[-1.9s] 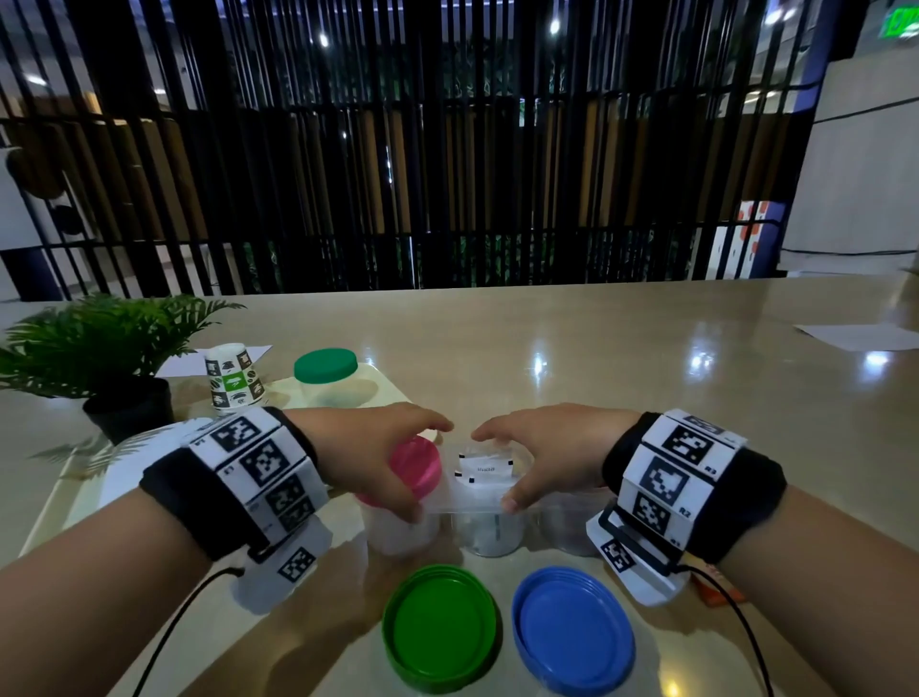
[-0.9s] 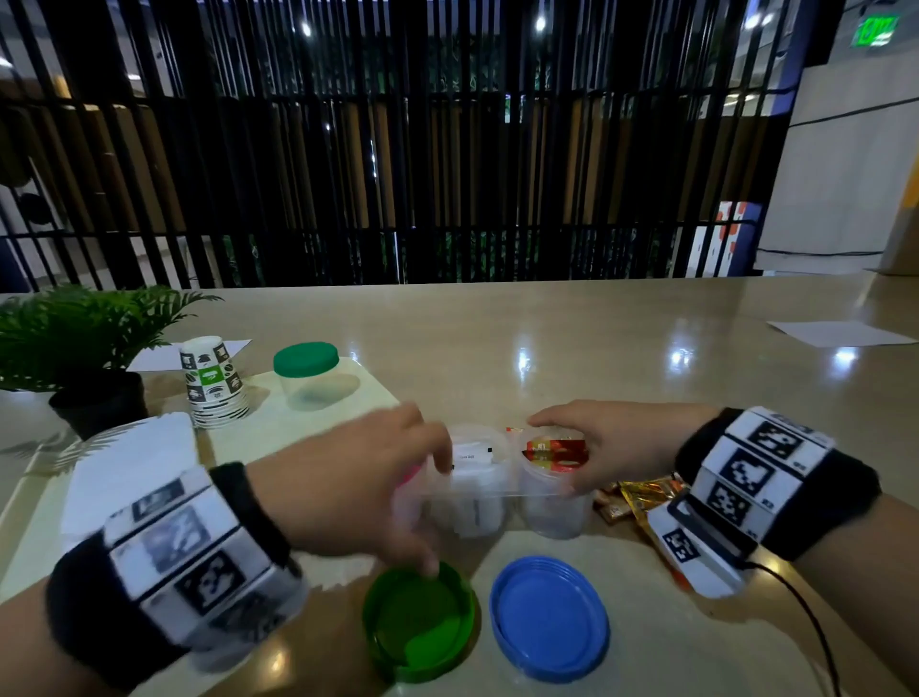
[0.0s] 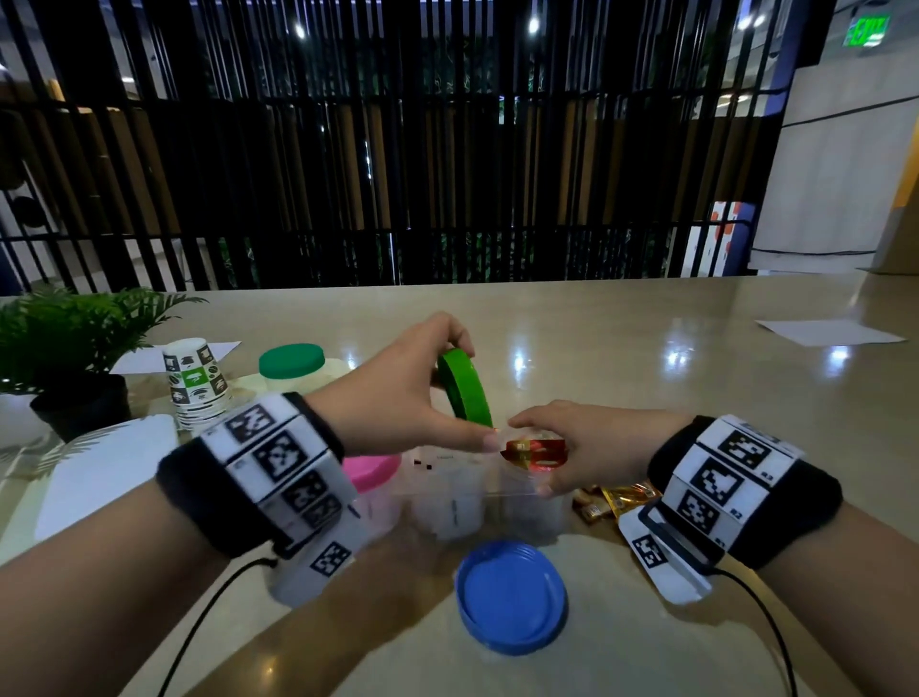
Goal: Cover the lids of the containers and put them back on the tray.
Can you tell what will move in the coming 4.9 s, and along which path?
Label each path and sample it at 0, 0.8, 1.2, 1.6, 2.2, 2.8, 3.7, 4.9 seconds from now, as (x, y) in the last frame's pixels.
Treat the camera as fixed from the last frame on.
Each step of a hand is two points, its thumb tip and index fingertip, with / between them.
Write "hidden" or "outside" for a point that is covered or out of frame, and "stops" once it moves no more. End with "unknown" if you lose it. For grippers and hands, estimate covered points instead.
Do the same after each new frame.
clear three-jar container set: (449, 500) (453, 503) (452, 505) (450, 506) (448, 507) (450, 508) (448, 484) (472, 501)
bright green lid: (464, 391) (459, 454) (453, 453) (458, 450) (459, 450) (460, 452) (462, 459) (462, 459)
blue lid: (511, 595) (511, 595) (511, 595) (511, 595) (511, 595) (511, 595) (524, 594) (563, 372)
left hand: (504, 443)/(478, 358) (450, 498)/(473, 418) (490, 479)/(495, 396) (497, 481)/(476, 402) (485, 491)/(460, 414) (495, 478)/(482, 415) (539, 621)/(549, 533) (587, 423)/(548, 313)
right hand: (532, 492)/(504, 417) (533, 491)/(507, 418) (532, 491)/(506, 416) (532, 491)/(506, 419) (531, 490)/(506, 417) (531, 489)/(505, 417) (530, 492)/(505, 416) (547, 378)/(520, 352)

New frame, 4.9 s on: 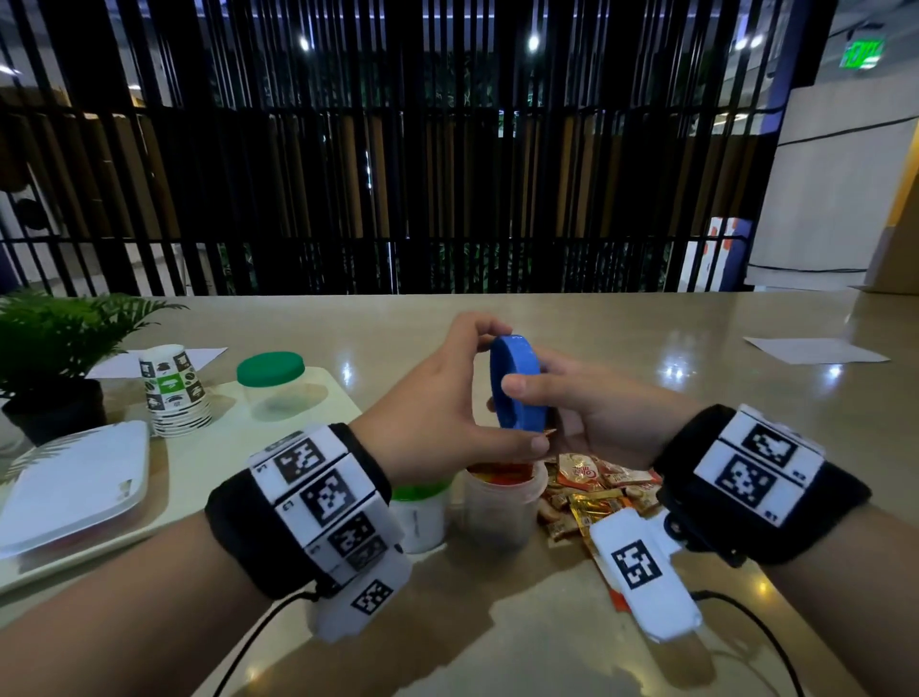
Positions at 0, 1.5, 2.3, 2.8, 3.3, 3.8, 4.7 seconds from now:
bright green lid: (419, 487) (433, 466) (433, 467) (432, 469) (434, 468) (434, 467) (413, 469)
blue lid: (517, 388) (501, 463) (502, 468) (505, 470) (501, 470) stops
left hand: (544, 439)/(510, 328) (451, 523)/(450, 441) (450, 525)/(450, 441) (449, 528)/(451, 441) (450, 529)/(450, 444) (448, 530)/(447, 445) (360, 538)/(376, 437)
right hand: (501, 393)/(482, 366) (507, 489)/(459, 436) (501, 490)/(461, 436) (466, 433)/(533, 446) (454, 495)/(528, 458) (502, 507)/(471, 437) (493, 518)/(474, 439)

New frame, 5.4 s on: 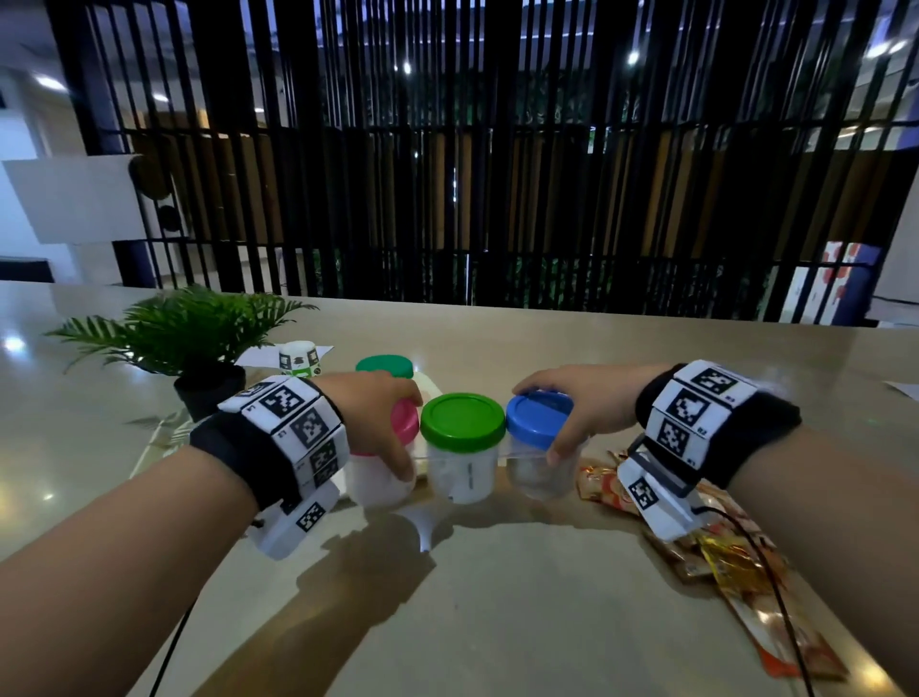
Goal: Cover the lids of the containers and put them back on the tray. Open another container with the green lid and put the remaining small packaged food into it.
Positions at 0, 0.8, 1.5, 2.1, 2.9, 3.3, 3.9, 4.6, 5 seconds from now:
clear three-jar container set: (462, 466) (383, 425) (371, 435) stops
pink lid: (401, 423) (335, 400) (322, 410) (303, 425) (301, 416) stops
bright green lid: (462, 421) (384, 392) (371, 402) stops
blue lid: (541, 418) (447, 383) (434, 392) stops
teal green lid: (385, 366) (385, 366) (385, 366) (385, 366) (385, 366) (385, 371) (392, 332) (553, 399) (614, 437)
small clear round container: (384, 398) (384, 398) (384, 398) (384, 398) (384, 398) (387, 382) (393, 356) (571, 443) (636, 474)
left hand: (416, 477)/(421, 400) (355, 441)/(343, 390) (341, 451)/(331, 399) (350, 450)/(340, 390) (427, 351)/(388, 329) (404, 382)/(407, 350) (401, 357)/(405, 318) (540, 447)/(588, 370) (605, 492)/(638, 400)
right hand: (539, 459)/(512, 392) (450, 413)/(444, 361) (435, 418)/(428, 370) (432, 422)/(428, 382) (478, 416)/(468, 363) (491, 417)/(481, 365) (500, 426)/(491, 379) (560, 459)/(539, 363) (616, 512)/(591, 430)

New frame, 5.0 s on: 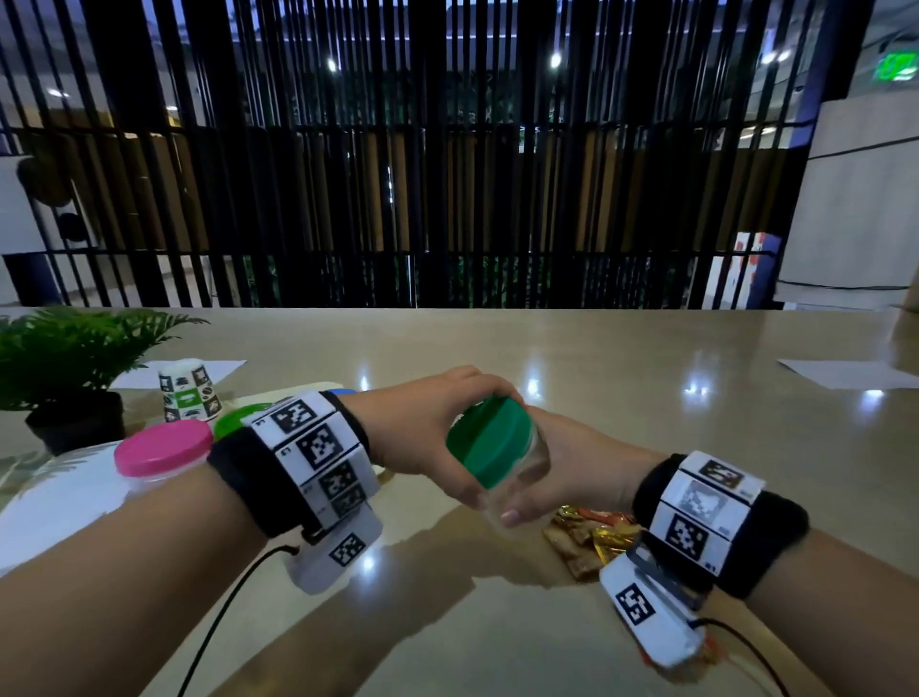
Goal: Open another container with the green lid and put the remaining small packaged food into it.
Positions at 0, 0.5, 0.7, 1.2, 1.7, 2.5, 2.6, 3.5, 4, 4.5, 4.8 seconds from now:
teal green lid: (490, 441) (486, 454) (441, 451) (391, 511) (390, 534) (385, 535) (386, 534) (386, 566) stops
small clear round container: (517, 476) (526, 474) (512, 456) (485, 470) (457, 532) (455, 565) (458, 564) (475, 563) (479, 563) (474, 561) (469, 566)
Coffee-mate sachet: hidden hidden hidden hidden hidden hidden hidden (592, 493) (578, 479) (526, 440) (480, 504)
left hand: (484, 499)/(520, 399) (514, 477)/(509, 407) (482, 463)/(474, 400) (412, 529)/(393, 473) (395, 574)/(386, 505) (385, 577)/(398, 483) (389, 573)/(404, 469) (498, 581)/(510, 485) (496, 583)/(510, 482) (498, 584)/(508, 479) (478, 579)/(492, 459)
right hand: (494, 519)/(476, 434) (496, 528)/(493, 423) (480, 512)/(494, 392) (471, 524)/(481, 415) (458, 574)/(449, 458) (475, 624)/(445, 469) (481, 586)/(464, 463) (599, 507)/(568, 462) (569, 474)/(562, 470) (539, 426)/(531, 420) (497, 497)/(499, 485)

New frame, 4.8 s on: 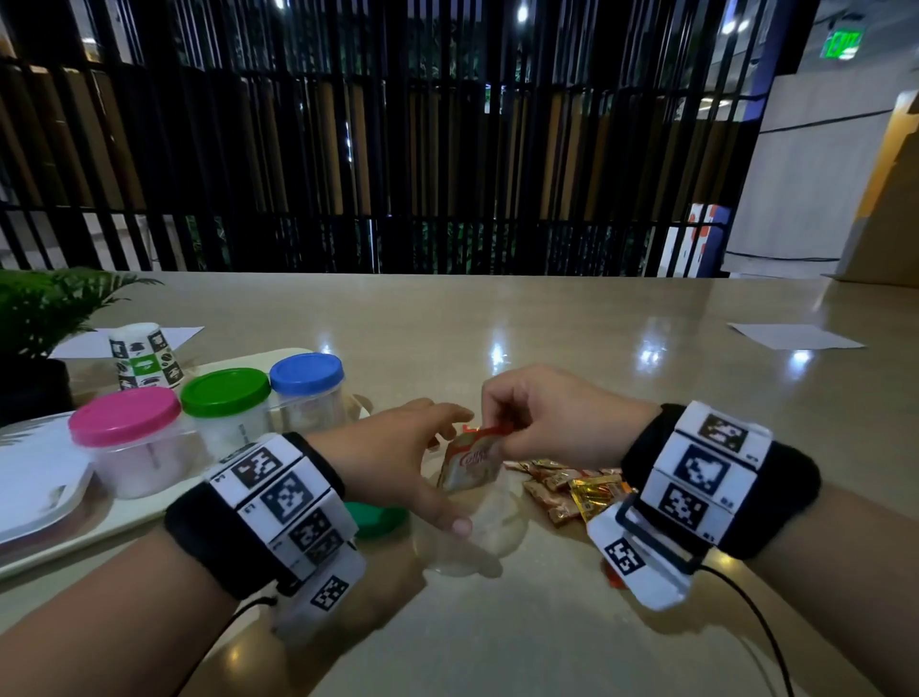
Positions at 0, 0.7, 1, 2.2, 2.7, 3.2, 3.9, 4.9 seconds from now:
Coffee-mate sachet: (472, 458) (463, 536) (467, 534) (467, 534) (467, 534) (467, 534) hidden hidden
Coffee-mate sachet: (597, 496) (597, 496) (597, 496) (591, 466) (549, 404) (467, 435) (466, 514) (468, 531)
left hand: (471, 528)/(477, 417) (460, 522)/(447, 514) (462, 528)/(445, 520) (460, 527)/(442, 523) (458, 526)/(448, 521) (455, 531)/(436, 516) (452, 526)/(441, 498) (453, 525)/(448, 523)
right hand: (486, 451)/(489, 440) (468, 495)/(462, 517) (542, 387)/(542, 397) (606, 442)/(603, 446) (555, 395)/(549, 383) (475, 427)/(456, 396) (475, 492)/(460, 486) (576, 458)/(561, 463)

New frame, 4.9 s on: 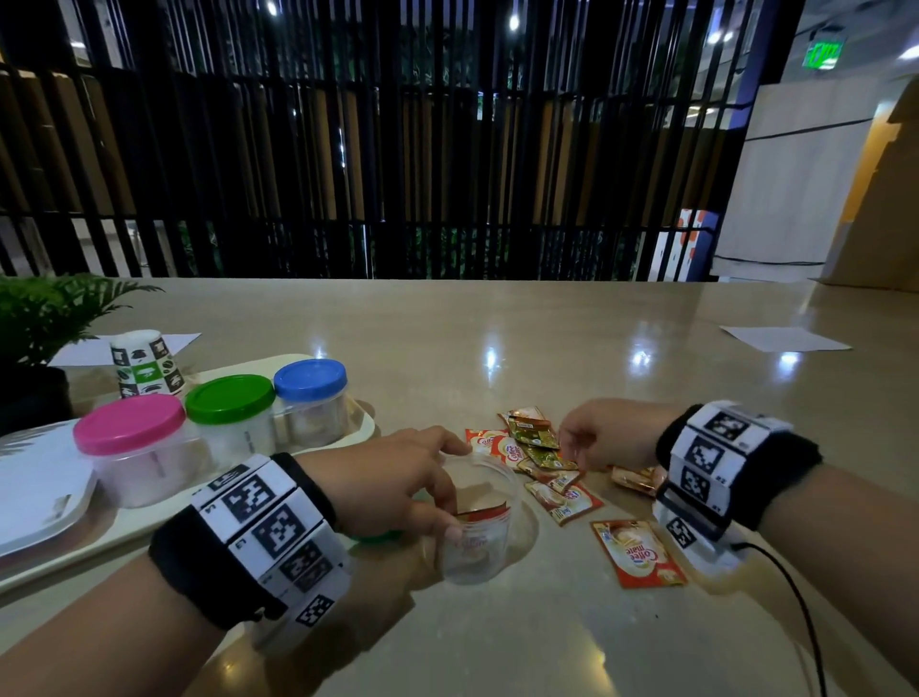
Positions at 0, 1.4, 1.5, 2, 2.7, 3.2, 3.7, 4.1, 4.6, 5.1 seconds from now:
Coffee-mate sachet: (564, 497) (541, 395) (514, 390) (486, 456) (471, 530) stops
Coffee-mate sachet: hidden hidden hidden hidden hidden hidden (523, 425) (519, 426) (517, 426) (523, 370)
left hand: (464, 528)/(457, 526) (464, 529)/(458, 522) (464, 528)/(459, 519) (457, 532)/(455, 497) (460, 530)/(459, 512) (461, 528)/(459, 518) stops
right hand: (580, 460)/(565, 465) (541, 395)/(536, 403) (516, 389)/(514, 393) (497, 444)/(506, 461) (468, 500)/(459, 512) (514, 402)/(500, 417) (545, 455)/(537, 433) (532, 441)/(532, 431) (517, 444)/(524, 422) (526, 361)/(521, 368)

